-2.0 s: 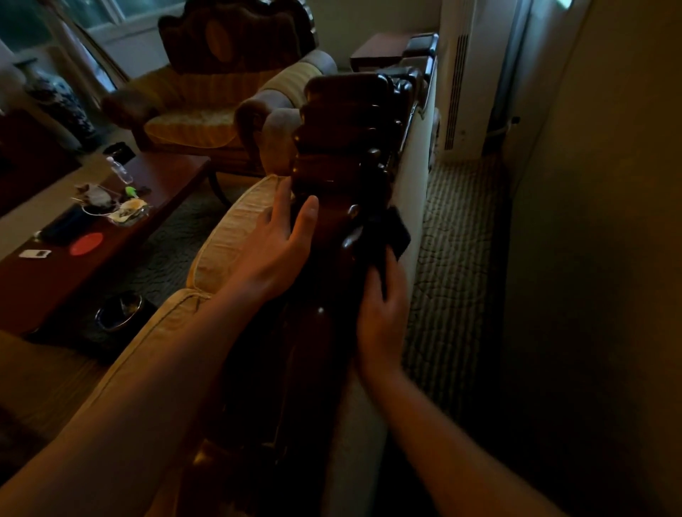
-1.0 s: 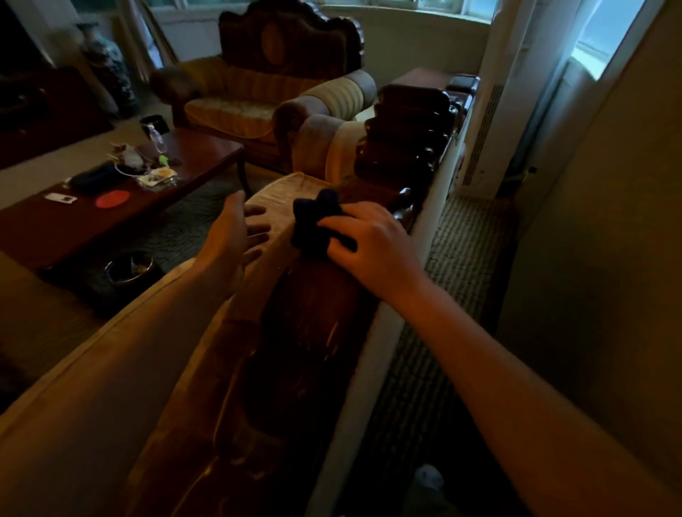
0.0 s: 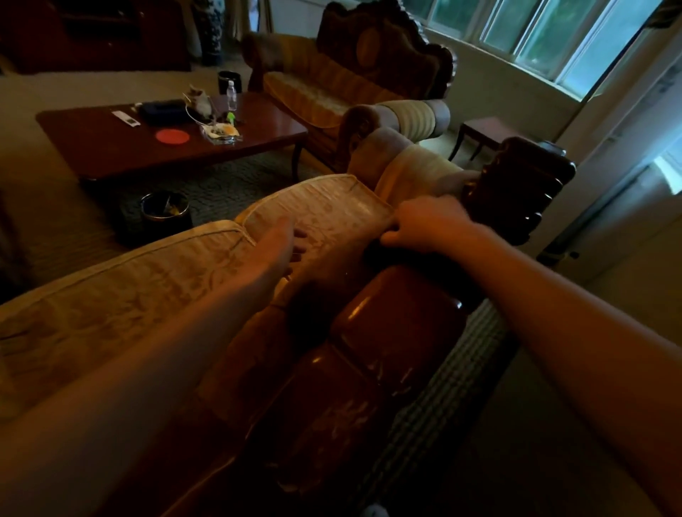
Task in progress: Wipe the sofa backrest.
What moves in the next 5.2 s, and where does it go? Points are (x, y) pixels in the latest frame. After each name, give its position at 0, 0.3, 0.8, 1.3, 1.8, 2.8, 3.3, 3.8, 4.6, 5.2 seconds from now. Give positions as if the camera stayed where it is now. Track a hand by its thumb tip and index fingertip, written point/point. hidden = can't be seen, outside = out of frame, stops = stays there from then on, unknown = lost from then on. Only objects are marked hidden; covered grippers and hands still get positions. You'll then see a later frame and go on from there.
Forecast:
dark cleaning cloth: (400, 254) (322, 305) (445, 230) (317, 295) (379, 310) (363, 323) (410, 271) (350, 314) (403, 264) (370, 311)
left hand: (289, 213)/(312, 235) (291, 204)/(317, 228) (310, 195)/(334, 213) (299, 203)/(327, 230) (307, 245)/(339, 269) (350, 266)/(365, 274) (362, 276)/(371, 256) (297, 258)/(324, 269) (287, 229)/(312, 248) (351, 256)/(367, 282)
right hand: (374, 238)/(394, 241) (324, 289)/(339, 290) (423, 211)/(428, 208) (316, 294)/(318, 281) (394, 330)/(385, 308) (372, 346)/(371, 329) (424, 276)/(420, 266) (354, 331)/(354, 314) (371, 250)/(380, 233) (378, 323)/(370, 301)

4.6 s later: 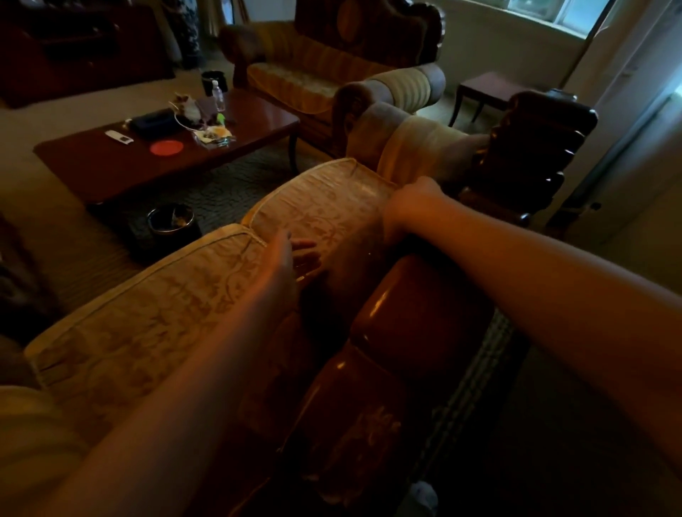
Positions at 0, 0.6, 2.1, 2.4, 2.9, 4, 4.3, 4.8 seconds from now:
dark cleaning cloth: (418, 247) (391, 308) (514, 288) (496, 287) (443, 242) (336, 333) (350, 344) (352, 310)
left hand: (292, 230)/(320, 246) (362, 250)/(383, 275) (432, 261)/(410, 262) (418, 257)/(408, 266) (309, 263)/(346, 285) (197, 350)/(243, 376) (195, 356)/(239, 383) (206, 358)/(248, 373)
right hand: (383, 238)/(390, 218) (402, 320)/(390, 297) (503, 310)/(496, 288) (489, 315)/(486, 277) (349, 252)/(363, 248) (261, 405)/(290, 371) (248, 407)/(270, 372) (297, 373)/(326, 359)

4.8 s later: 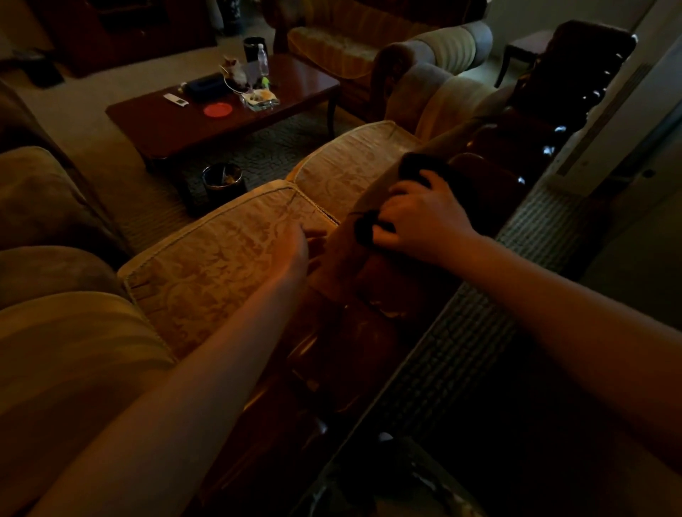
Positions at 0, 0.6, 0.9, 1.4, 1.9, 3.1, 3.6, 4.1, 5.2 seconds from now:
dark cleaning cloth: (410, 187) (397, 245) (426, 223) (456, 195) (432, 240) (454, 305) (469, 285) (442, 318) (339, 345)
left hand: (300, 223)/(331, 234) (316, 226)/(343, 235) (298, 225)/(329, 235) (303, 228)/(321, 236) (369, 245)/(377, 254) (380, 247)/(378, 239) (380, 248)/(381, 240) (318, 252)/(333, 260) (227, 325)/(253, 348)
right hand: (369, 228)/(385, 232) (396, 273)/(392, 258) (338, 246)/(348, 241) (376, 198)/(390, 215) (421, 258)/(419, 238) (432, 319)/(433, 303) (454, 299)/(453, 285) (428, 330)/(424, 314) (227, 361)/(249, 368)

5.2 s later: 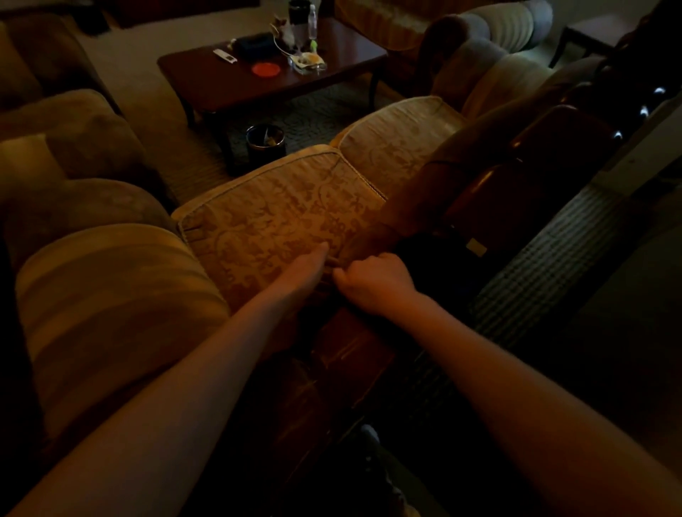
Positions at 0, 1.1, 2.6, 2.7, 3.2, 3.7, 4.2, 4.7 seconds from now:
dark cleaning cloth: (432, 267) (457, 237) (405, 271) (404, 272) (349, 298) (376, 325) (418, 293) (409, 312)
left hand: (326, 242)/(342, 269) (396, 251)/(391, 243) (373, 237)/(377, 250) (365, 236)/(371, 248) (314, 240)/(330, 255) (257, 239)/(280, 253) (250, 249)/(275, 267) (237, 252)/(263, 267)
right hand: (330, 270)/(342, 282) (471, 259)/(462, 244) (437, 277)/(432, 257) (430, 286)/(423, 267) (369, 288)/(357, 280) (262, 336)/(280, 351) (322, 283)/(337, 278) (326, 286)/(330, 299)

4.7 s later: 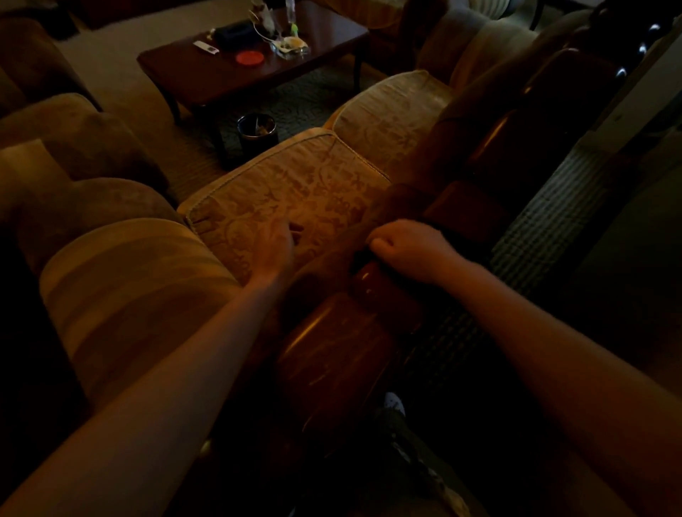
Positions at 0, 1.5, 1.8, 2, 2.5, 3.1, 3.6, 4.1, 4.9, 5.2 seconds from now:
dark cleaning cloth: (448, 250) (431, 262) (445, 268) (431, 286) (423, 269) (452, 274) (414, 305) (361, 349) (275, 348) (336, 285)
left hand: (279, 213)/(303, 227) (321, 258)/(331, 273) (323, 260)/(334, 271) (329, 259)/(339, 273) (328, 250)/(344, 275) (328, 253)/(340, 268) unknown
right hand: (367, 235)/(369, 250) (372, 226)/(380, 233) (345, 256)/(359, 283) (362, 292)/(342, 275) (435, 289)/(421, 263) (453, 284)/(468, 270) unknown

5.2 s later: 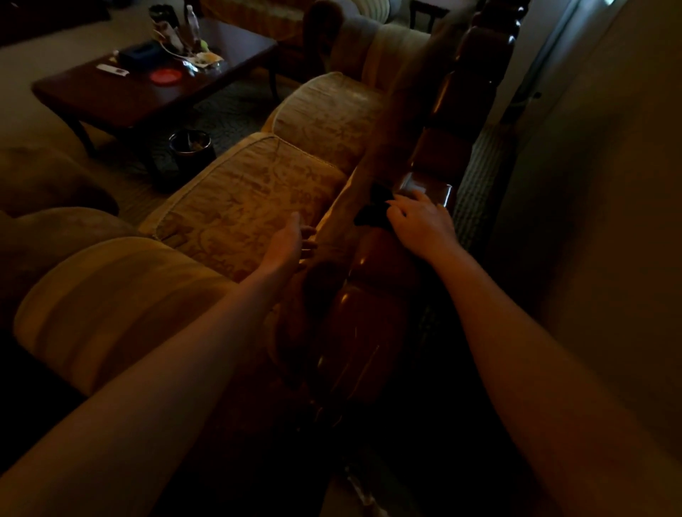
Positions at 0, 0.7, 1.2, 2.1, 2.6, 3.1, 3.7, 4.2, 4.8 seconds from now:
dark cleaning cloth: (378, 208) (416, 238) (396, 290) (371, 232) (413, 291) (325, 366) (402, 279) (435, 280) (397, 393)
left hand: (295, 212)/(319, 231) (293, 195)/(323, 216) (287, 226)/(317, 251) (297, 207)/(323, 233) (297, 225)/(324, 253) (295, 281)/(324, 299) (326, 285)/(336, 294) (331, 287)/(331, 294) (332, 286)/(329, 285)
right hand: (392, 205)/(385, 196) (337, 241)/(346, 228) (299, 306)/(313, 304) (359, 209)/(379, 201) (308, 276)/(329, 279) (300, 387)/(307, 378) (435, 294)/(440, 285) (438, 289)/(447, 278) (387, 404)/(377, 398)

